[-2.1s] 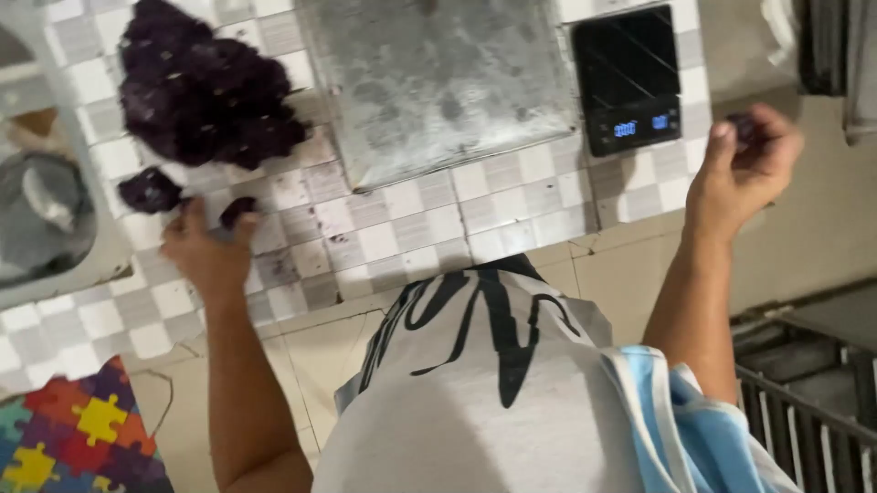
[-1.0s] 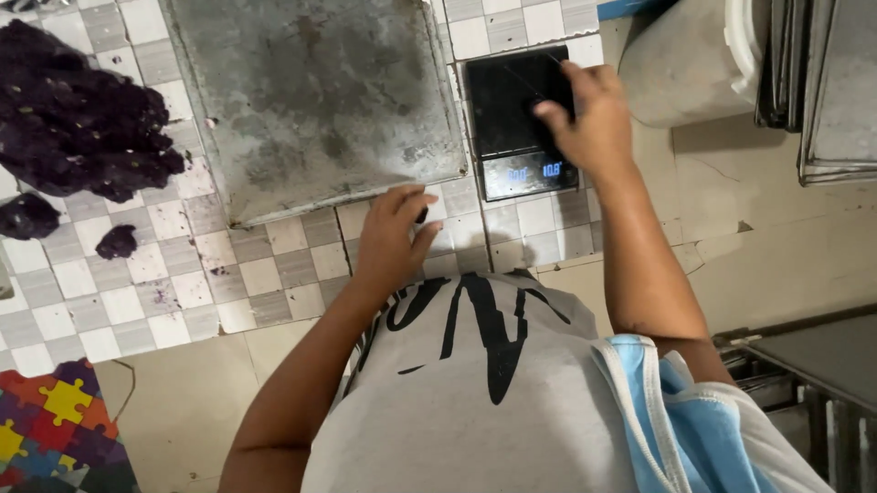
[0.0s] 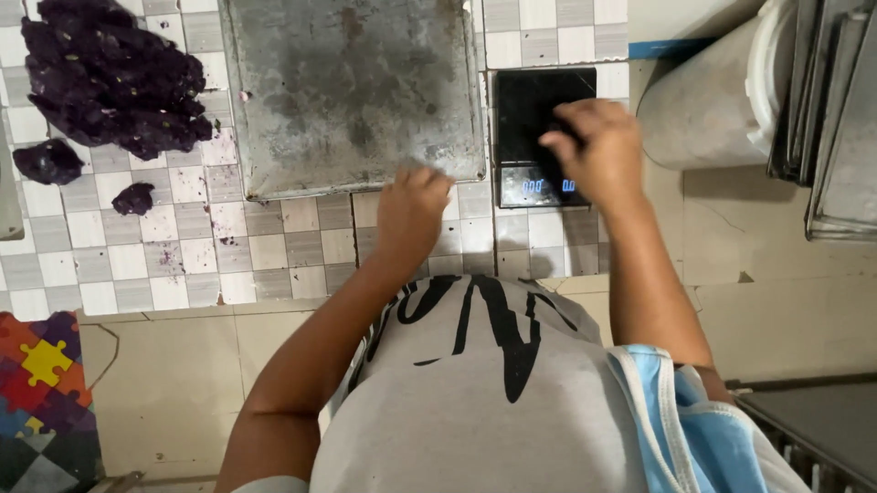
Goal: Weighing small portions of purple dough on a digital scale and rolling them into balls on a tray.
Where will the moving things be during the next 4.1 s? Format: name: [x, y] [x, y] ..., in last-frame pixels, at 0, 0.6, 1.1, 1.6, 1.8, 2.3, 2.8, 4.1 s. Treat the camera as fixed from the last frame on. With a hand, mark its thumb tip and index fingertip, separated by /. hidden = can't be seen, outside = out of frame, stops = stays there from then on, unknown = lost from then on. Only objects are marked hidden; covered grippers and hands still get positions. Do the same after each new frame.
small purple dough ball: [565, 131] [378, 38] stops
small purple dough ball: hidden hidden [422, 210] [422, 210] [418, 197] [440, 174] [506, 103] [506, 103]
small purple dough piece: [133, 199] [133, 199] [133, 199] [133, 199] [133, 199] [136, 197] [334, 198] [430, 218]
left hand: [452, 192]/[450, 184] [433, 214]/[433, 200] [485, 128]/[465, 98] [242, 169]/[215, 138] [168, 203]/[114, 191] [159, 204]/[118, 183] [332, 206]/[333, 189] [420, 218]/[428, 209]
right hand: [542, 134]/[554, 111] [589, 117]/[599, 92] [465, 170]/[468, 104] [460, 84]/[477, 40] [419, 227]/[408, 197] [573, 147]/[588, 102] [600, 138]/[614, 103] [609, 130]/[619, 111]

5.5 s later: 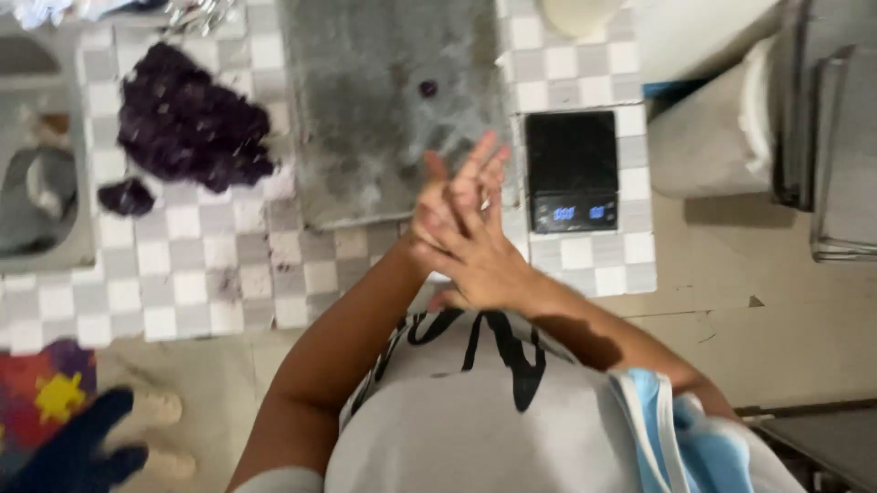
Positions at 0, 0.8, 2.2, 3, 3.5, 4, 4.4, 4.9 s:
small purple dough piece: hidden [486, 237] [560, 202] [544, 190] [535, 183] [577, 164] [577, 164] [482, 218]
medium purple dough lump: [126, 197] [125, 202] [400, 245] stops
small purple dough ball: hidden hidden hidden hidden [460, 235] [470, 257] [469, 236] hidden
left hand: [419, 155]/[487, 133] [138, 207]/[121, 192] [486, 247]/[483, 217] [471, 172]/[537, 162] [467, 181]/[487, 121] [471, 258]/[480, 223] [449, 248]/[466, 238] [485, 231]/[476, 223]
right hand: [437, 275]/[427, 204] [466, 244]/[464, 225] [571, 196]/[568, 182] [516, 196]/[493, 174] [620, 159]/[551, 141] [695, 135]/[699, 119] [604, 149]/[613, 121] [485, 217]/[482, 207]

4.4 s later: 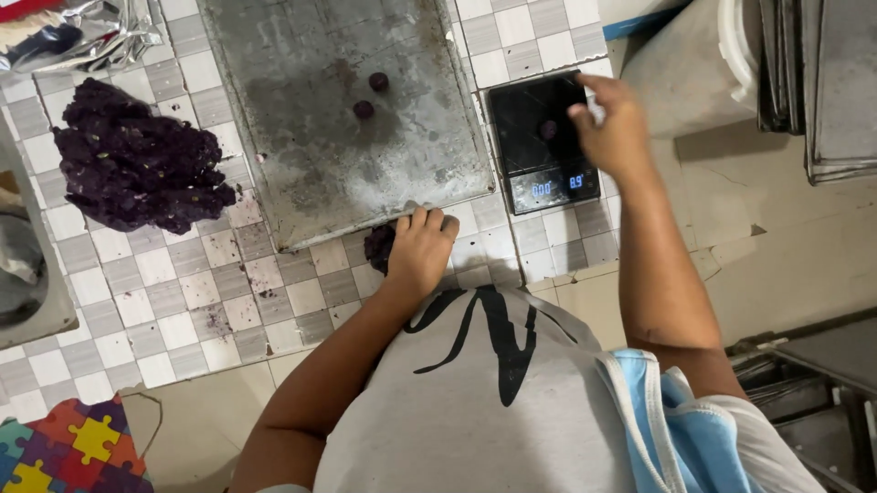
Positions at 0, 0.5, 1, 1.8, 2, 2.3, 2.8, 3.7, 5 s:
small purple dough piece: [550, 130] [454, 210] [410, 168] [319, 78] stops
small purple dough ball: [449, 225] hidden hidden hidden [425, 229] [423, 231] [419, 234] hidden hidden
left hand: [432, 240]/[447, 226] [461, 221]/[450, 214] [448, 246]/[443, 239] [451, 236]/[449, 230] [442, 216]/[433, 187] [407, 192]/[403, 173] [231, 223]/[226, 175] [459, 238]/[455, 224] [499, 218]/[503, 212]
right hand: [574, 110]/[579, 78] [458, 207]/[454, 196] [536, 150]/[535, 134] [582, 106]/[588, 86] [519, 136]/[527, 111] [428, 201]/[435, 137] [417, 225]/[411, 175] [505, 218]/[499, 205] [533, 145]/[520, 132]

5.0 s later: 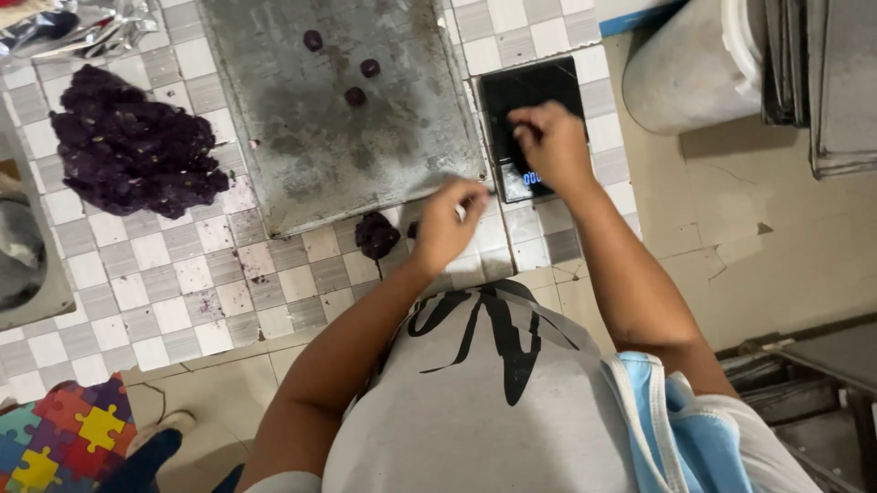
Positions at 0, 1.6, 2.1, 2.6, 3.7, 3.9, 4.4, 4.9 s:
small purple dough ball: hidden hidden hidden [452, 192] [512, 128] [512, 128] [512, 128] [445, 199]
left hand: [487, 203]/[491, 197] [393, 171]/[436, 150] [428, 162]/[466, 134] [393, 166]/[473, 154] [436, 233]/[438, 223] [442, 238]/[438, 236] [425, 236]/[433, 232] [449, 198]/[448, 197]
right hand: [523, 130]/[509, 117] [441, 197]/[435, 167] [417, 257]/[441, 158] [459, 151]/[471, 81] [564, 119]/[562, 93] [618, 105]/[618, 80] [563, 111]/[569, 80] [453, 213]/[442, 187]

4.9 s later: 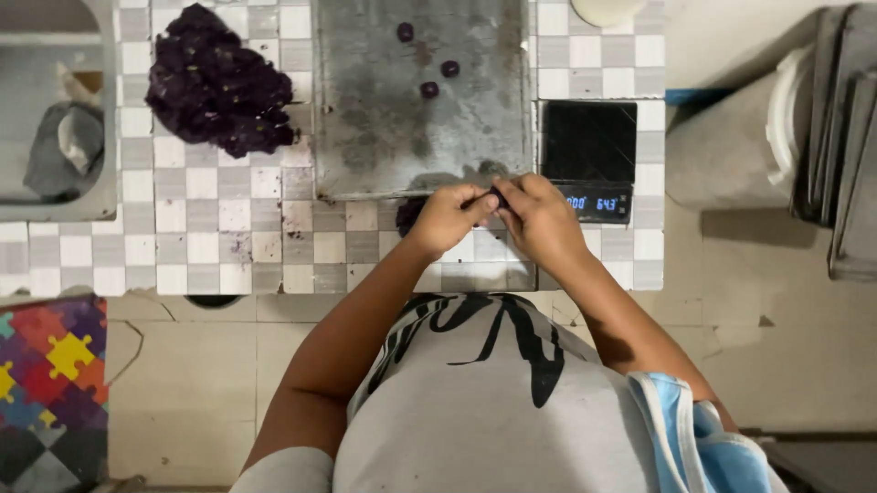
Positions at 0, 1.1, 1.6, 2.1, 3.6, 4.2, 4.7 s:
small purple dough ball: [497, 196] [612, 139] [576, 152] [523, 228] [603, 149] [516, 215] [557, 181]
left hand: [498, 198]/[495, 199] [477, 211]/[481, 207] [475, 222]/[475, 207] [523, 215]/[523, 219] [473, 216]/[484, 209] [521, 214]/[516, 213] [487, 211]/[491, 202]
right hand: [498, 212]/[495, 186] [632, 155]/[652, 122] [572, 157]/[574, 145] [510, 228]/[531, 201] [628, 149]/[645, 121] [514, 229]/[511, 215] [589, 168]/[599, 140]

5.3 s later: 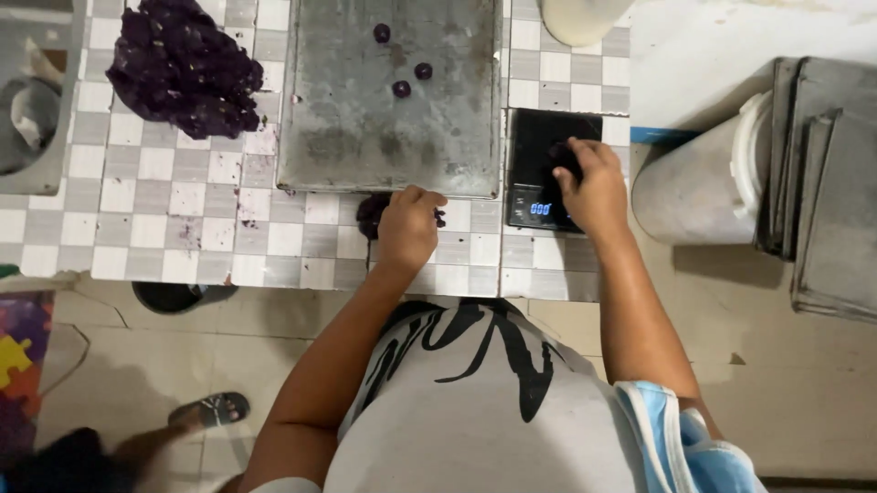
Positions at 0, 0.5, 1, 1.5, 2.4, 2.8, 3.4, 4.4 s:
small purple dough ball: [562, 155] hidden hidden hidden [602, 139] [609, 145] [554, 149] [554, 149]
purple dough scrap: hidden hidden hidden hidden hidden hidden [417, 202] [384, 215]
left hand: [429, 216]/[441, 207] [440, 233]/[446, 209] [424, 212]/[431, 196] [466, 202]/[467, 172] [469, 170]/[478, 130] [464, 164]/[468, 127] [395, 182]/[392, 146] [379, 247]/[383, 198]
right hand: [559, 171]/[570, 141] [547, 170]/[553, 140] [505, 167]/[511, 143] [620, 206]/[634, 187] [640, 138]/[644, 121] [594, 155]/[602, 131] [570, 143]/[577, 118] [409, 212]/[392, 198]

